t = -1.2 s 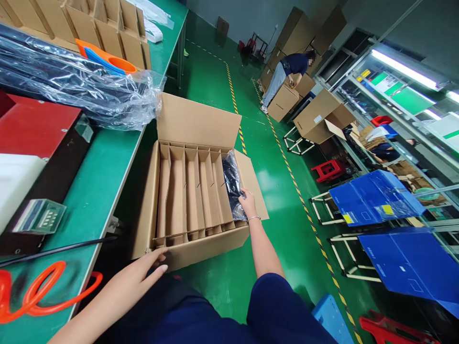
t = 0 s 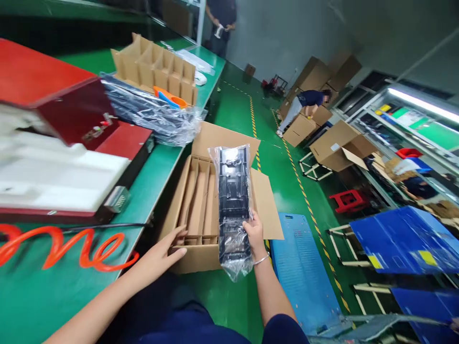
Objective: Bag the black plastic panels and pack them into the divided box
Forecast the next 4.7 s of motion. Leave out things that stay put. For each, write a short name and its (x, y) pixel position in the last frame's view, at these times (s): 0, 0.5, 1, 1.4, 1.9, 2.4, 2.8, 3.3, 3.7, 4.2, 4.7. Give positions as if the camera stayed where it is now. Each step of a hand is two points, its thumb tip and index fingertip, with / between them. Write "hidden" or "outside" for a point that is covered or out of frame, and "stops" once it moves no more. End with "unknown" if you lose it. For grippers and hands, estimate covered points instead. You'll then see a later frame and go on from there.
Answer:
bagged black plastic panel: (234, 205) (170, 238) (173, 232) (173, 233) (174, 232) (176, 235) (177, 234) (177, 233) (176, 232) (175, 229) (177, 232)
left hand: (185, 247)/(187, 226) (173, 233)/(177, 221) (177, 239)/(179, 214) (177, 237)/(179, 215) (176, 235)/(178, 217) (177, 239)/(180, 218) (178, 240)/(180, 217) (175, 236)/(178, 218) (175, 236)/(177, 220) (172, 232)/(172, 221) (173, 234)/(172, 222)
right hand: (243, 221)/(244, 208) (219, 225)/(219, 207) (170, 239)/(166, 211) (178, 234)/(174, 207) (187, 250)/(178, 228) (187, 240)/(181, 216) (181, 238)/(176, 211) (191, 252)/(181, 229) (206, 247)/(198, 225) (206, 268)/(199, 249) (204, 257)/(204, 230)

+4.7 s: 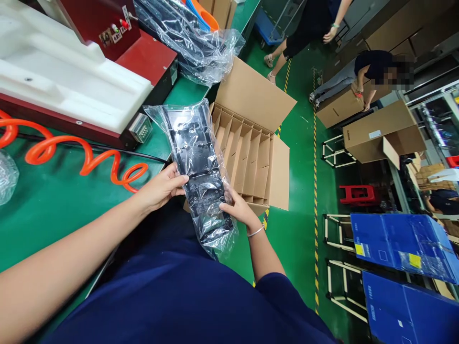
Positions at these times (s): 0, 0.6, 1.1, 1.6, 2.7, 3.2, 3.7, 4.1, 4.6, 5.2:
bagged black plastic panel: (202, 175) (274, 162) (262, 167) stops
bagged black plastic panel: hidden hidden hidden (190, 31) hidden (193, 166) (196, 169) (198, 173) (195, 172) (194, 170)
left hand: (195, 176)/(193, 166) (198, 177)/(198, 172) (201, 183)/(201, 175) (201, 186)/(204, 176) (196, 174)/(194, 157) (193, 180)/(186, 176) (196, 185)/(191, 180) (195, 185)/(190, 180) (194, 184)/(187, 179) (193, 183)/(187, 178)
right hand: (219, 205)/(220, 182) (276, 178)/(278, 166) (260, 179)/(265, 172) (204, 49)/(205, 67) unknown

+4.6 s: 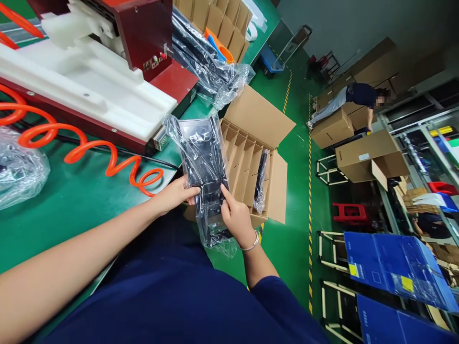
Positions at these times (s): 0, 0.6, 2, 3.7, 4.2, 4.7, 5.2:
bagged black plastic panel: (205, 181) (203, 179) (251, 176) hidden (255, 176) stops
bagged black plastic panel: hidden hidden hidden (202, 30) (233, 126) (210, 169) (211, 186)
left hand: (203, 192)/(196, 187) (202, 191)/(195, 186) (209, 193)/(211, 186) (210, 198)/(213, 193) (206, 184)/(206, 165) (198, 185)/(197, 159) (204, 190)/(201, 168)
right hand: (224, 205)/(220, 188) (233, 214)/(227, 204) (251, 177)/(254, 171) (213, 71)/(218, 70) (242, 180)/(243, 176) (226, 217)/(224, 212) (209, 227)/(207, 208)

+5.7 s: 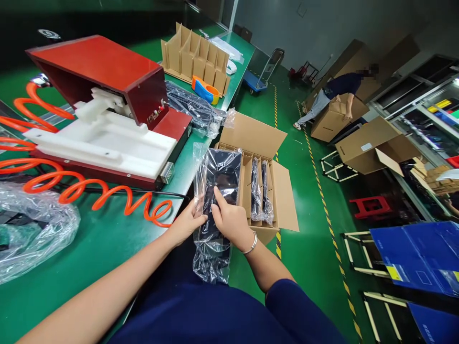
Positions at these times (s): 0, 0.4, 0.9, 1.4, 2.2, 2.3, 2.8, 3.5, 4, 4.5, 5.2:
bagged black plastic panel: (217, 208) (216, 208) (214, 209) (213, 206) (213, 210) (218, 209) (253, 186) (250, 186) (244, 183) (246, 166) (246, 166)
bagged black plastic panel: hidden hidden hidden hidden hidden hidden hidden hidden hidden (196, 108) (209, 94)
left hand: (210, 215)/(206, 191) (209, 212)/(204, 191) (208, 211)/(204, 192) (206, 209)/(202, 192) (207, 208)/(205, 192) (204, 204)/(204, 192) (209, 206)/(211, 201) (213, 215)/(214, 207) (213, 216)/(215, 208) stops
right hand: (211, 207)/(214, 188) (222, 214)/(219, 197) (225, 221)/(227, 205) (206, 249)/(204, 229) (222, 231)/(222, 214) (224, 224)/(222, 213) (258, 200)/(255, 191) (257, 198)/(257, 187) (244, 195)/(249, 187) (210, 118)/(208, 125) (236, 125)/(235, 125)

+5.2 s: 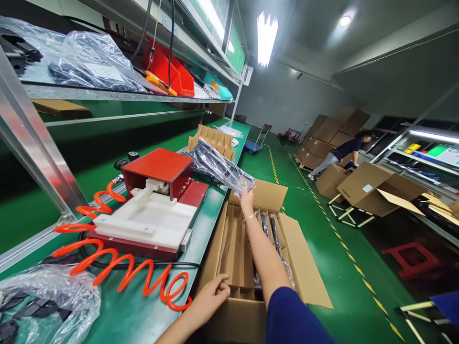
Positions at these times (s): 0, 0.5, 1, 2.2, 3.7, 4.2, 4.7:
bagged black plastic panel: (222, 168) (229, 227) (213, 262) (229, 283) hidden hidden (250, 239)
bagged black plastic panel: (203, 175) (203, 175) (203, 175) (203, 175) (213, 175) (219, 174) (227, 172)
left hand: (229, 291)/(232, 280) (225, 278)/(223, 262) (210, 271)/(214, 278) (213, 269)/(222, 273) (226, 276)/(227, 273) unknown
right hand: (244, 188)/(242, 188) (274, 264)/(271, 262) (281, 285)/(273, 288) (247, 320)/(238, 288) (229, 181)/(230, 182) unknown

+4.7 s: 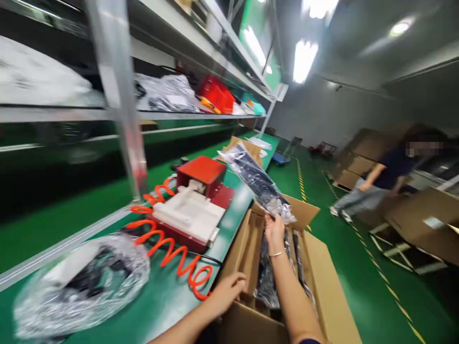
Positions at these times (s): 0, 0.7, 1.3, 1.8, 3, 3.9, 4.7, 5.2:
bagged black plastic panel: (257, 182) (237, 249) (247, 270) (269, 257) (256, 254) (256, 254) (256, 253) (264, 255)
left hand: (247, 283)/(250, 282) (243, 284)/(241, 273) (243, 287)/(238, 281) (242, 284)/(240, 268) (243, 306)/(245, 289) (241, 316)/(247, 299) (246, 288)/(245, 278) (248, 279)/(250, 267)
right hand: (277, 210)/(273, 213) (268, 308)/(266, 304) (289, 309)/(280, 293) (275, 280)/(273, 263) (280, 274)/(288, 264) (250, 290)/(250, 275) (261, 257)/(262, 248) (272, 269)/(276, 257)

